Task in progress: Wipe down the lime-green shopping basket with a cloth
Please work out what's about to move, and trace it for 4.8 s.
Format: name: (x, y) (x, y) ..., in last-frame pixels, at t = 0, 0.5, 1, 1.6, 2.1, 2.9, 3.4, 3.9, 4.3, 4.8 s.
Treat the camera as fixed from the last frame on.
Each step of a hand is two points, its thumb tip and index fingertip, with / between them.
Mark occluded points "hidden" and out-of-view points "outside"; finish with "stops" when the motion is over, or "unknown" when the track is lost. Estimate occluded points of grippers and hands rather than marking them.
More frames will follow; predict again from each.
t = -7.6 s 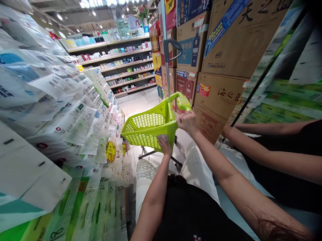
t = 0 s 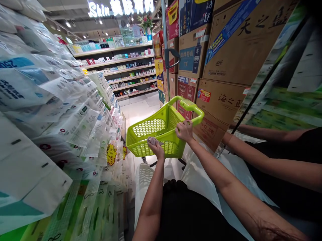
lime-green shopping basket cart: (160, 132) (160, 132) (161, 132) (161, 132) (163, 131) (163, 128) (164, 125) (164, 126) stops
small grey-lilac cloth: (153, 141) (160, 147) (168, 143) (153, 139) (151, 141) (144, 143) (147, 145) (143, 147) (147, 144) (144, 141)
left hand: (155, 141)/(151, 139) (161, 144)/(159, 143) (169, 139)/(166, 137) (157, 139)/(155, 136) (154, 141)/(152, 139) (148, 144)/(145, 142) (147, 147)/(146, 145) (143, 152)/(143, 147) (146, 148)/(146, 144) (144, 145)/(145, 142)
right hand: (176, 128)/(177, 129) (177, 128)/(177, 129) (177, 128)/(178, 129) (177, 129)/(177, 129) (181, 125)/(180, 126) (166, 133)/(166, 133) (165, 132)/(164, 133) (161, 135)/(161, 138) (162, 138)/(161, 142) (165, 137)/(165, 141)

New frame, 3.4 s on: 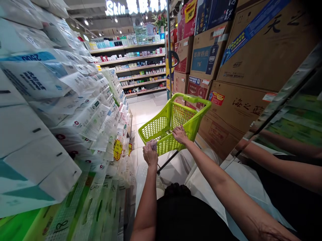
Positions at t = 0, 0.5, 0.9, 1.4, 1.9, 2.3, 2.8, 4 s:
right hand: (172, 133)/(171, 134) (168, 136)/(167, 139) (168, 139)/(167, 142) (172, 138)/(171, 142) (175, 139)/(175, 143) (175, 140)/(175, 144) (171, 139)/(172, 144) (171, 140)/(171, 144)

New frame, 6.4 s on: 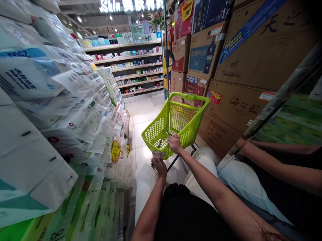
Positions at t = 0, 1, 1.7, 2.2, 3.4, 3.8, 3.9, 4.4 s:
small grey-lilac cloth: (158, 156) (159, 155) (158, 148) (157, 153) (146, 146) (144, 147) (145, 148) (148, 150)
left hand: (160, 156)/(162, 155) (162, 157)/(162, 156) (161, 154)/(161, 154) (161, 154)/(160, 154) (151, 151)/(148, 148) (147, 149)/(144, 144) (148, 150)/(145, 145) (152, 152)/(146, 148)
right hand: (168, 140)/(167, 143) (169, 143)/(168, 147) (173, 148)/(171, 153) (174, 149)/(172, 152) (173, 151)/(171, 155) stops

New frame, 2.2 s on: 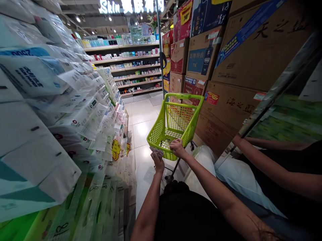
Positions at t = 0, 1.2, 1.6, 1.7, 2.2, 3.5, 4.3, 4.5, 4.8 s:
small grey-lilac cloth: (157, 153) (146, 146) (144, 147) (145, 148) (148, 150) (160, 156) (156, 150) (150, 147) (149, 148)
left hand: (161, 154)/(159, 154) (150, 151)/(148, 148) (147, 149)/(144, 144) (148, 150)/(145, 146) (151, 152)/(146, 148) (164, 162)/(165, 161) (157, 152)/(159, 148) (153, 151)/(156, 147) (153, 149)/(155, 147)

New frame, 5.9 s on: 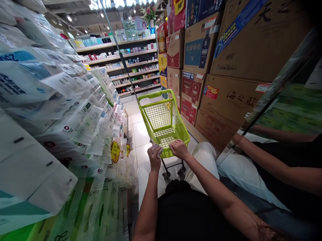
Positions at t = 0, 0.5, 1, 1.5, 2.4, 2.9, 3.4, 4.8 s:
small grey-lilac cloth: (156, 148) (157, 145) (155, 144) (153, 145) (156, 141) (156, 143) (163, 153) (164, 153)
left hand: (158, 152)/(161, 148) (159, 147)/(163, 142) (157, 146)/(158, 139) (155, 148)/(154, 141) (158, 142)/(157, 138) (159, 145)/(158, 141) (165, 153)/(163, 149) (166, 153)/(165, 152)
right hand: (171, 145)/(172, 149) (175, 143)/(176, 148) (175, 145)/(176, 150) (174, 145)/(176, 150) (179, 143)/(181, 149) stops

